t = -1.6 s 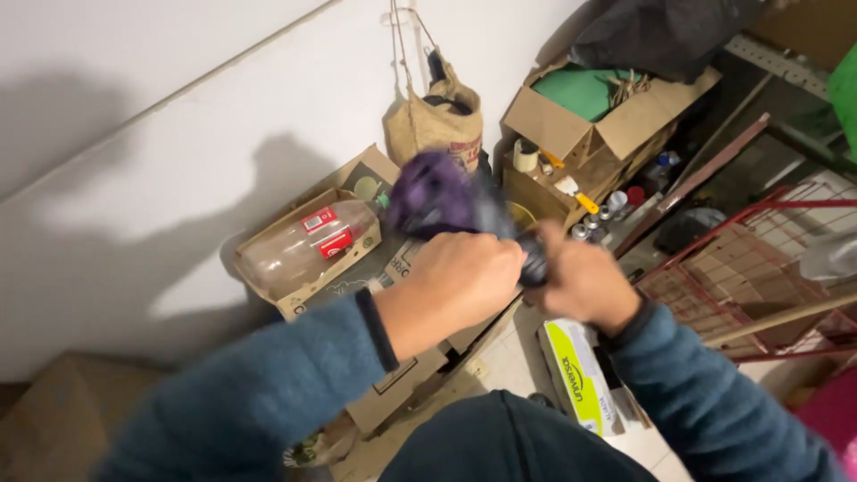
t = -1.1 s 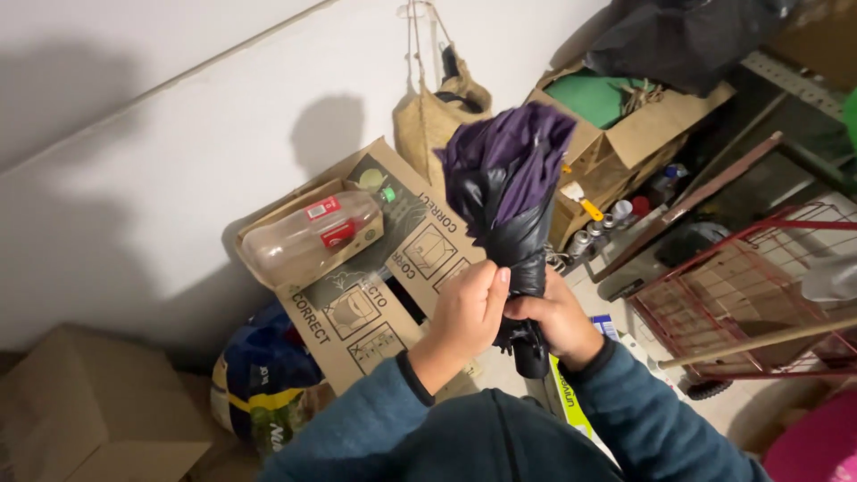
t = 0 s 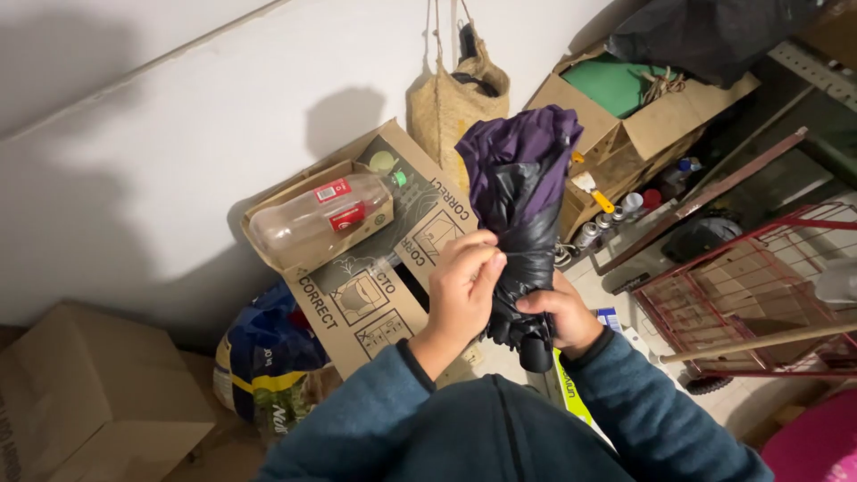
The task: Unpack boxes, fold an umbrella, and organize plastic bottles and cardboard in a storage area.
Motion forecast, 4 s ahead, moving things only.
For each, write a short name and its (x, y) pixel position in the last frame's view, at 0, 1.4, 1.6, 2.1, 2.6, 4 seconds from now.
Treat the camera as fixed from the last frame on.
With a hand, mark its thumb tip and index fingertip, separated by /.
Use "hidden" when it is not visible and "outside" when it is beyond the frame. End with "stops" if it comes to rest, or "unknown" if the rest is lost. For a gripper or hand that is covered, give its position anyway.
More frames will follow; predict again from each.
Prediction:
purple and black folding umbrella: (522, 230) (499, 243) (517, 226) (539, 233) (533, 243) (539, 244)
left hand: (501, 257)/(497, 253) (519, 307)/(512, 302) (558, 316)/(554, 316) (508, 281)/(502, 296) (483, 251)/(501, 255) (515, 243)/(505, 240)
right hand: (526, 305)/(501, 266) (506, 312)/(488, 288) (517, 287)/(505, 264) (537, 322)/(525, 285) (541, 323)/(514, 287) (566, 314)/(516, 291)

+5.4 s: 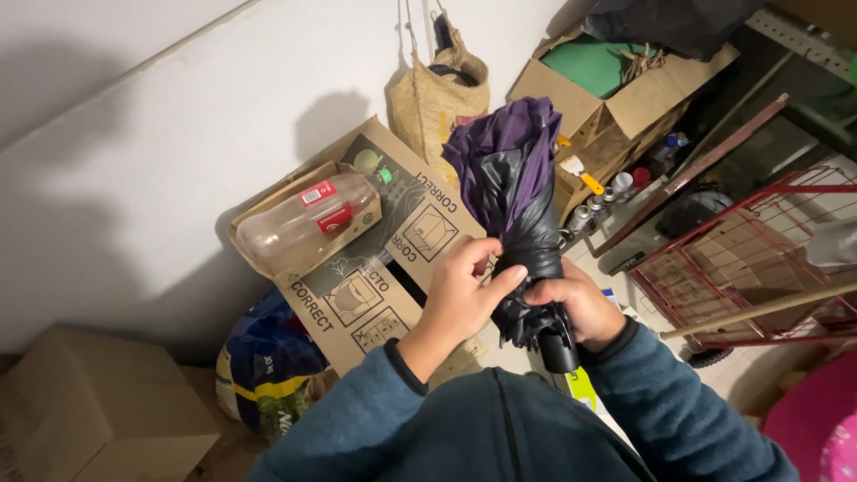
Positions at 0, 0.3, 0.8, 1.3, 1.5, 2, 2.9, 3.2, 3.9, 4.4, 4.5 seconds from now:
purple and black folding umbrella: (522, 228) (510, 237) (512, 239) (524, 237) (511, 249) (508, 255) (496, 256) (497, 261) (540, 266) (499, 281) (508, 285)
left hand: (516, 270)/(499, 252) (508, 276)/(497, 281) (508, 285)/(497, 284) (514, 307)/(510, 274) (511, 302)/(498, 288) (500, 304)/(502, 302) (490, 268)/(487, 275) (467, 282)/(469, 281) (357, 388)/(342, 379) (317, 291)/(296, 266) (312, 281)/(308, 266)
right hand: (534, 298)/(507, 263) (532, 306)/(505, 281) (527, 316)/(504, 295) (538, 303)/(517, 284) (531, 323)/(512, 300) (536, 327)/(504, 307) (517, 299)/(495, 291) (517, 310)/(501, 299) (552, 307)/(544, 295) (514, 324)/(514, 314) (519, 325)/(522, 315)

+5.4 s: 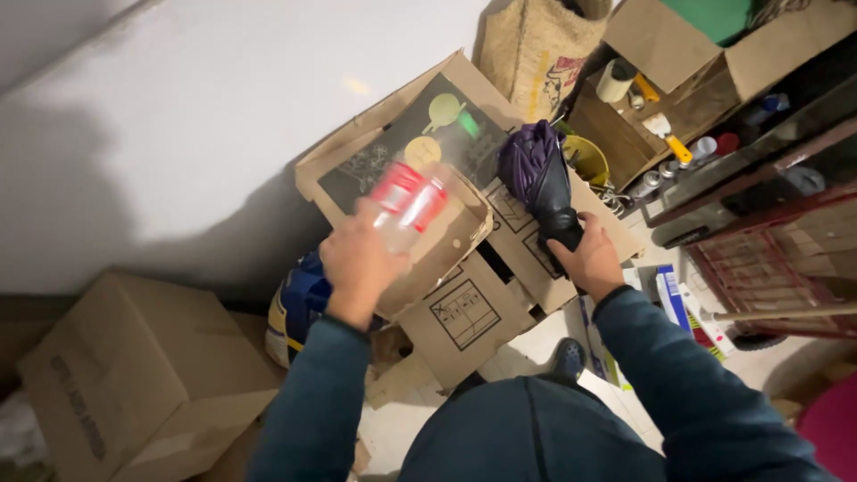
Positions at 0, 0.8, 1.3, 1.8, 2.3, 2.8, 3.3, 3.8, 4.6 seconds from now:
purple and black folding umbrella: (546, 194) (604, 105) stops
clear Coca-Cola bottle with green cap: (404, 204) (827, 445) outside outside outside outside outside outside outside
shallow cardboard tray: (431, 248) (461, 142) stops
left hand: (405, 258)/(368, 208) (701, 426)/(802, 385) outside outside outside outside outside outside outside
right hand: (551, 243)/(583, 212) outside outside outside outside outside outside outside outside

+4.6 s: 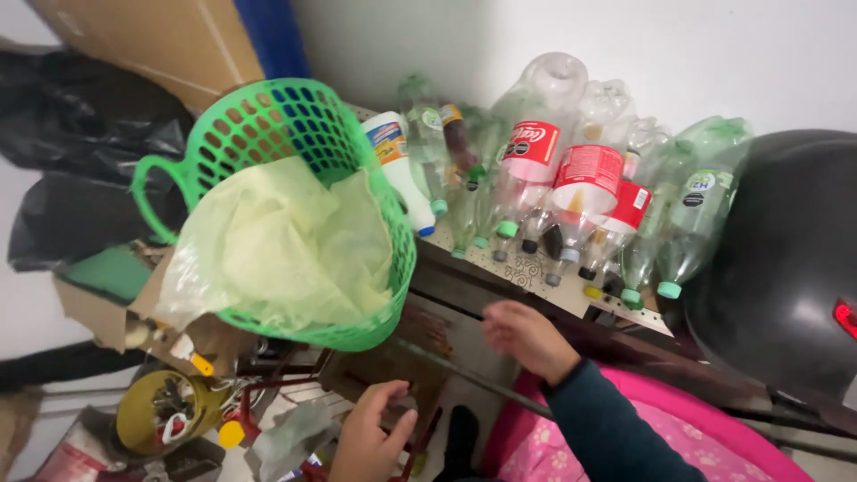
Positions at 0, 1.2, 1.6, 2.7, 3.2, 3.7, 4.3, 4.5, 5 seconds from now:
left hand: (411, 410)/(401, 386) outside outside outside outside outside outside outside outside
right hand: (497, 311)/(491, 311) outside outside outside outside outside outside outside outside

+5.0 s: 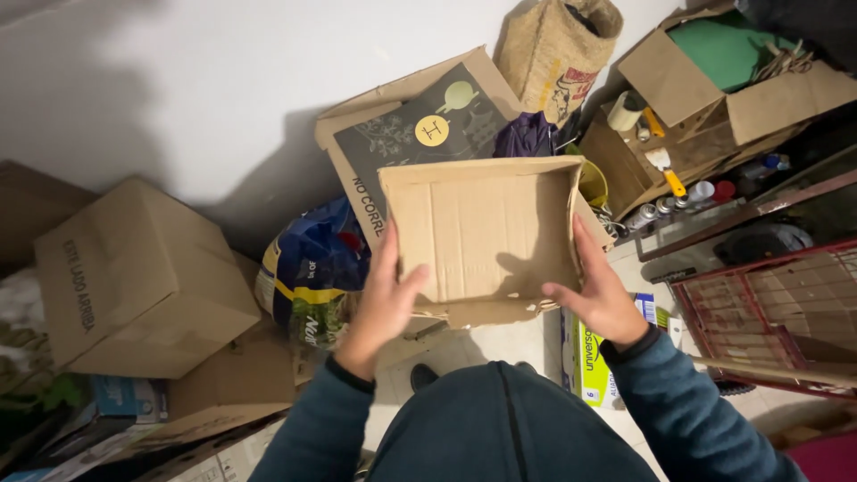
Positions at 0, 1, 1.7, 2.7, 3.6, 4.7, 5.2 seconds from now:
purple and black folding umbrella: (528, 138) (536, 184) (641, 194) outside outside (625, 4) (625, 4)
shallow cardboard tray: (482, 238) (348, 205) (434, 178) (496, 151) (478, 152) (353, 232) (328, 262)
large cardboard box printed CORRECT: (428, 158) (428, 158) (428, 158) (428, 158) (428, 158) (475, 184) (465, 209)
flat dark printed bag with yellow circles: (422, 133) (422, 133) (422, 133) (422, 133) (422, 133) (422, 133) (456, 106)
left hand: (422, 265)/(389, 210) (306, 268)/(272, 245) (373, 229)/(350, 196) (439, 208)/(408, 187) (432, 212)/(398, 199) (328, 302)/(294, 292) (295, 334)/(271, 320)
right hand: (548, 289)/(576, 214) (535, 253)/(570, 231) (649, 278)/(651, 264) outside outside (523, 314)/(503, 280) (586, 246)/(572, 222)

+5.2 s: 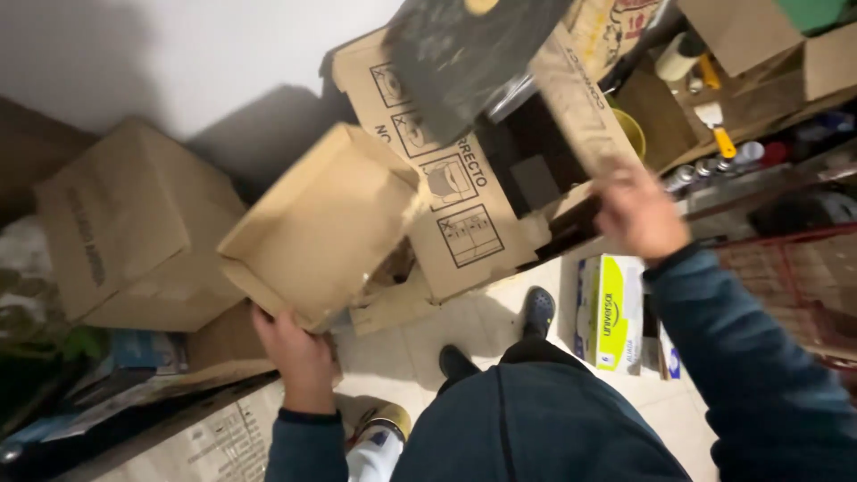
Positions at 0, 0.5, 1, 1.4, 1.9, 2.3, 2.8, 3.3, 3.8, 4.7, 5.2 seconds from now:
shallow cardboard tray: (324, 225) (342, 197) (333, 198) (329, 193) (323, 205) (407, 199) (498, 228) (505, 70) (438, 61) stops
large cardboard box printed CORRECT: (475, 174) (497, 147) (511, 141) (504, 139) (490, 146) (492, 114) stops
left hand: (290, 301)/(266, 284) (314, 271)/(287, 252) (320, 263)/(289, 242) (319, 260)/(289, 243) (300, 285)/(269, 266) (368, 277)/(329, 256) (420, 274)/(409, 247) (377, 289)/(358, 269) (341, 435)/(329, 424) (198, 450)/(195, 437) (182, 416)/(181, 403)
right hand: (607, 215)/(595, 187) (643, 190)/(630, 168) (692, 173)/(686, 146) (667, 179)/(659, 159) (540, 284)/(527, 235) (509, 256)/(499, 231) (581, 252)/(585, 198) (608, 107)/(574, 89) (423, 193)/(412, 200) (103, 310)/(58, 292) (105, 286)/(112, 264)

